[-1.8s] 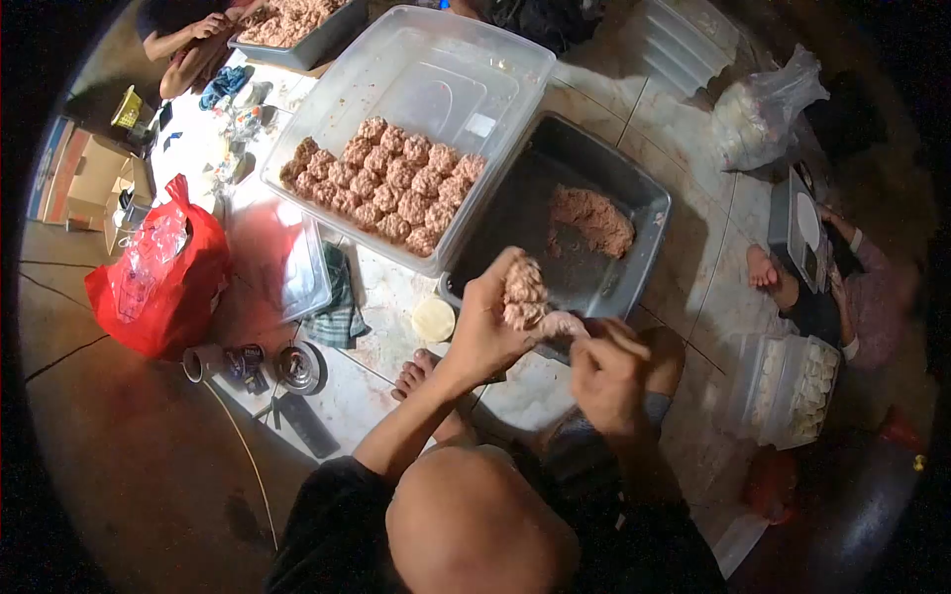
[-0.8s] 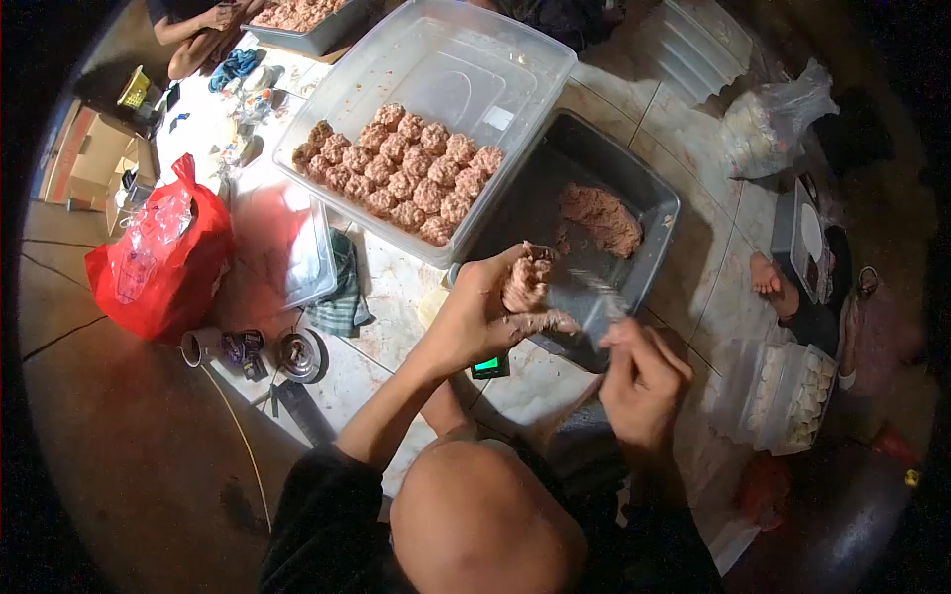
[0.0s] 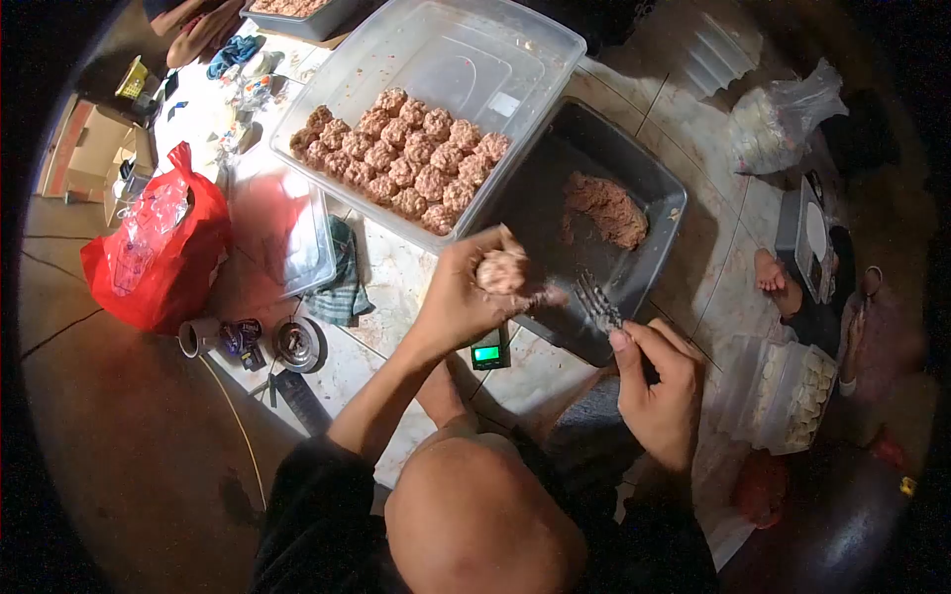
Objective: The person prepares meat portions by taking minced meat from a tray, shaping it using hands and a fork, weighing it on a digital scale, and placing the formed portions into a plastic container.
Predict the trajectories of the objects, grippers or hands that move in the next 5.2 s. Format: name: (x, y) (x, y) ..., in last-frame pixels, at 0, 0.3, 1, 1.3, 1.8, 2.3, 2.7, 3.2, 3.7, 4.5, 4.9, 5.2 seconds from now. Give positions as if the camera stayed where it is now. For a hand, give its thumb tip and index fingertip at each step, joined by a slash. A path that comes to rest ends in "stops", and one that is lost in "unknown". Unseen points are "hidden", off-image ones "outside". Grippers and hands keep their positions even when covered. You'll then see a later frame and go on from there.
metal fork with blue handle: (606, 315) (578, 305) (556, 314) (581, 304) (574, 295) (582, 265) (563, 261) (565, 287) (565, 287) (606, 224) (583, 237) (595, 262)
minced meat dumpling: (501, 272) (528, 280) (534, 285) (524, 283) (530, 283) (501, 323) (516, 305) (445, 159) (398, 132) (357, 110) stops
left hand: (557, 292)/(514, 274) (534, 287)/(527, 265) (538, 316)/(531, 275) (552, 309)/(540, 279) (551, 302)/(548, 260) (537, 334)/(513, 317) (548, 319)/(523, 309) (404, 284)/(401, 272) (443, 320)/(443, 301) (487, 272)/(497, 273) (486, 270)/(496, 269) (472, 262)/(489, 265)
right hand: (620, 335)/(622, 330) (610, 320)/(605, 318) (591, 335)/(592, 329) (607, 324)/(607, 326) (599, 312)/(598, 315) (599, 282)/(598, 282) (571, 272)/(570, 254) (380, 182)/(375, 140) (292, 95)/(337, 96) (603, 234)/(603, 230) (585, 251)/(587, 252) (594, 289)/(596, 285)

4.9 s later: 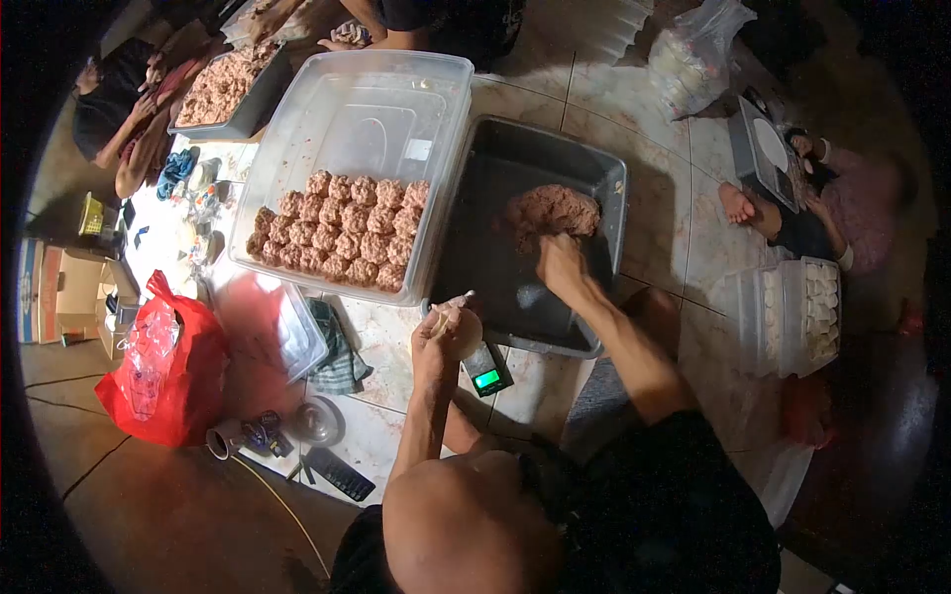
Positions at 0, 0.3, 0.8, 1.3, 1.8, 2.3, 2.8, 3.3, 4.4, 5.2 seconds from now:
metal fork with blue handle: (538, 242) (554, 263) (506, 239) (516, 311) (521, 309) (515, 268) (521, 294) (524, 308) (500, 329) (525, 234)
minced meat dumpling: (462, 330) (457, 330) (458, 328) (455, 334) (482, 304) (434, 332) (445, 332) (463, 297) (495, 303) (505, 291)
left hand: (452, 307)/(462, 303) (436, 304)/(454, 301) (438, 299)/(458, 299) (426, 308)/(442, 310) (439, 276)/(484, 264) (423, 314)/(428, 307) (410, 308)/(440, 286) (412, 280)/(470, 268) (436, 285)/(492, 275) (521, 301)/(519, 282)
right hand: (546, 254)/(548, 254) (562, 288)/(564, 283) (505, 249)/(509, 240) (533, 317)/(530, 304) (533, 317)/(528, 313) (524, 275)/(520, 263) (543, 296)/(528, 292) (551, 322)/(536, 302) (544, 345)/(533, 328) (536, 258)/(543, 253)

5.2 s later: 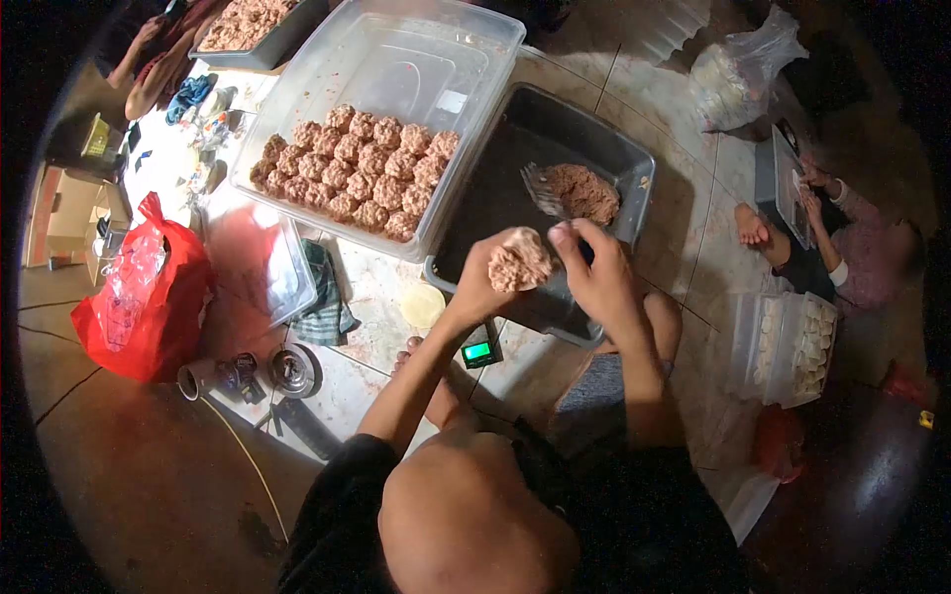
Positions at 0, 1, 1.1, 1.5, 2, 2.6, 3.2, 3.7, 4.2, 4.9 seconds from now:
metal fork with blue handle: (553, 205) (567, 290) (563, 302) (558, 325) (594, 274) (528, 297) (554, 307) (586, 249) (603, 216) (534, 302)
minced meat dumpling: (519, 261) (487, 274) (468, 269) (493, 277) (489, 255) (506, 267) (525, 290) (481, 279) (463, 270) (509, 280)
left hand: (534, 275)/(535, 255) (541, 301)/(493, 228) (528, 291)/(480, 230) (555, 305)/(508, 281) (526, 287)/(495, 263) (513, 261)/(496, 248) (533, 302)/(517, 277) (526, 292)/(499, 292) (508, 273)/(486, 276) (528, 296)/(509, 279)
right hand: (559, 232)/(565, 230) (591, 310)/(584, 297) (578, 324)/(574, 315) (578, 335)/(568, 325) (611, 297)/(614, 287) (549, 314)/(551, 311) (575, 317)/(579, 318) (599, 245)/(602, 247) (617, 237)/(616, 233) (555, 319)/(563, 325)

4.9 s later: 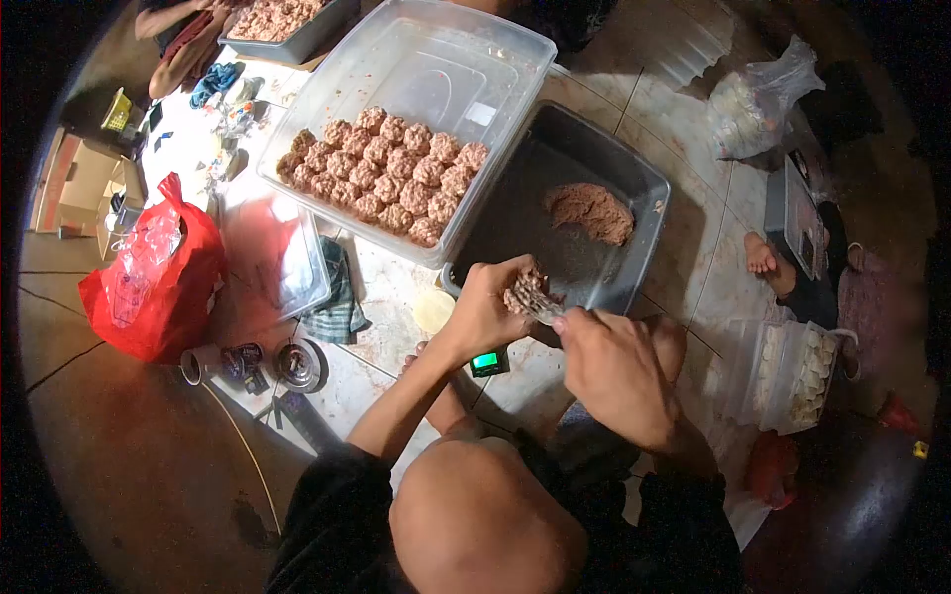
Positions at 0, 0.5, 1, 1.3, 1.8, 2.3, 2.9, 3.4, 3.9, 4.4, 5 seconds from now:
metal fork with blue handle: (550, 315) (557, 302) (570, 240) (561, 263) (549, 292) (549, 292) (549, 292) (589, 232) (567, 216) (531, 244) (576, 279)
minced meat dumpling: (526, 293) (529, 287) (530, 312) (515, 300) (479, 109) (316, 115) (318, 120) stops
minced meat dumpling: hidden hidden hidden hidden hidden hidden (375, 304) (448, 362) (469, 359) (458, 295) (547, 267)
left hand: (544, 309)/(526, 292) (545, 309)/(545, 280) (567, 327)/(544, 315) (553, 305)/(520, 304) (430, 302)/(421, 289) (441, 331)/(440, 308) (344, 298)/(367, 296) (412, 323)/(430, 331) (480, 334)/(495, 328) (442, 281)/(462, 267) (513, 223)/(561, 247)
right hand: (570, 332)/(577, 339) (580, 319)/(582, 321) (582, 258)/(588, 262) (560, 287)/(561, 280) (474, 148)/(432, 100) (311, 104)/(338, 106) (551, 51)/(563, 60) (581, 245)/(586, 246) (564, 213)/(560, 210) (525, 243)/(525, 246) (587, 290)/(584, 290)

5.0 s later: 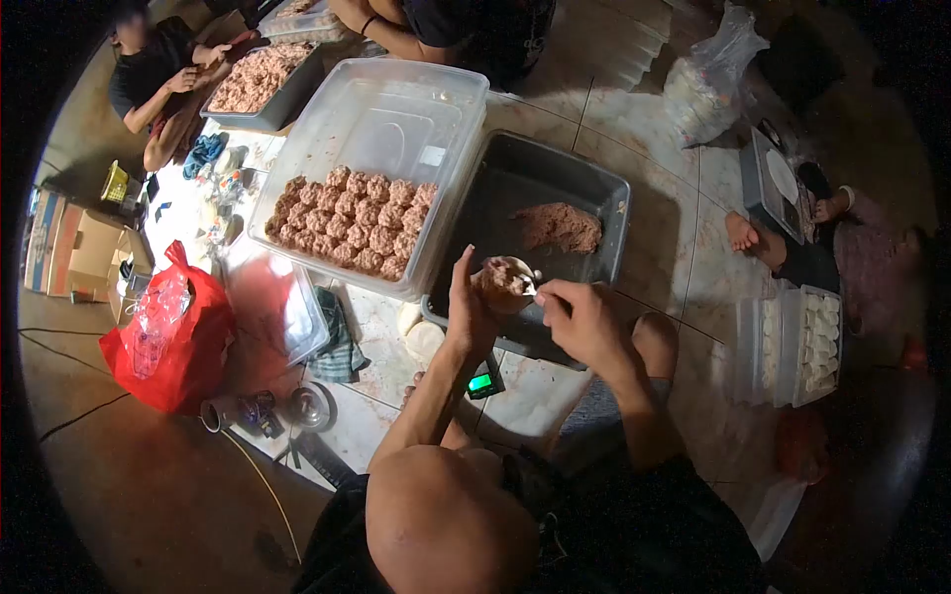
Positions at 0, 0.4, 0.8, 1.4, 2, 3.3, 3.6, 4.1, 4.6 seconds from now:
metal fork with blue handle: (530, 288) (525, 294) (520, 267) (519, 303) (515, 298) (508, 304) (551, 277) (540, 270) (551, 298)
minced meat dumpling: (505, 282) (487, 295) (510, 265) (495, 298) (502, 307) (475, 290) (469, 297) (449, 347) (514, 286)
left hand: (466, 247)/(517, 262) (438, 271)/(484, 271) (446, 248)/(495, 246) (443, 264)/(499, 268) (465, 271)/(513, 285) (443, 272)/(482, 262) (442, 269)/(485, 266) (470, 290)/(508, 312) (450, 280)/(517, 244)
right hand: (543, 296)/(543, 297) (542, 308)/(546, 310) (540, 298)/(535, 271) (541, 311)/(533, 299) (544, 307)/(536, 297) (534, 316)/(531, 308) (561, 294)/(570, 279) (539, 288)/(538, 297) (548, 288)/(522, 296)

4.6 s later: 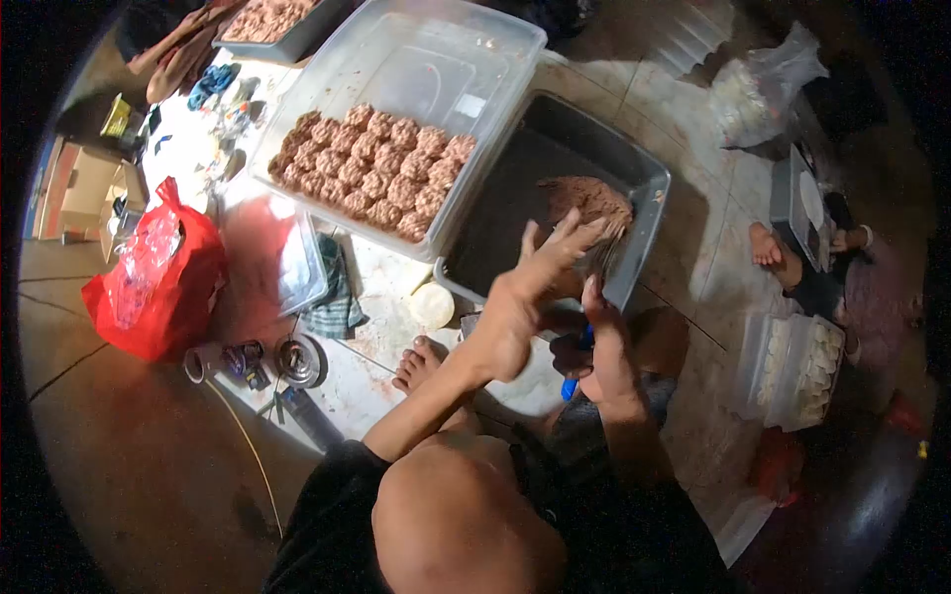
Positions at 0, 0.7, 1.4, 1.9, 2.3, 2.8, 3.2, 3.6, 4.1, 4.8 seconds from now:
metal fork with blue handle: (591, 290) (622, 273) (573, 315) (623, 276) (572, 242) (589, 256) (667, 249) (551, 200) (560, 202) (586, 208)
minced meat dumpling: (565, 276) (538, 283) (548, 276) (512, 254) (500, 263) hidden hidden hidden (506, 261) (537, 258)
left hand: (495, 261)/(570, 226) (562, 289)/(542, 260) (577, 310)/(569, 269) (533, 238)/(537, 229) (469, 222)/(495, 190) (516, 228)/(481, 191) (522, 245)/(503, 191) (507, 273)/(516, 232) (523, 255)/(522, 246) (566, 269)/(557, 255)
right hand: (591, 278)/(556, 280) (623, 288)/(623, 273) (590, 338)/(585, 334) (619, 296)/(627, 298) (583, 273)/(583, 268) (593, 281)/(591, 280) (651, 275)/(638, 269) (550, 219)/(551, 212) (564, 220)/(554, 211) (579, 238)/(574, 228)

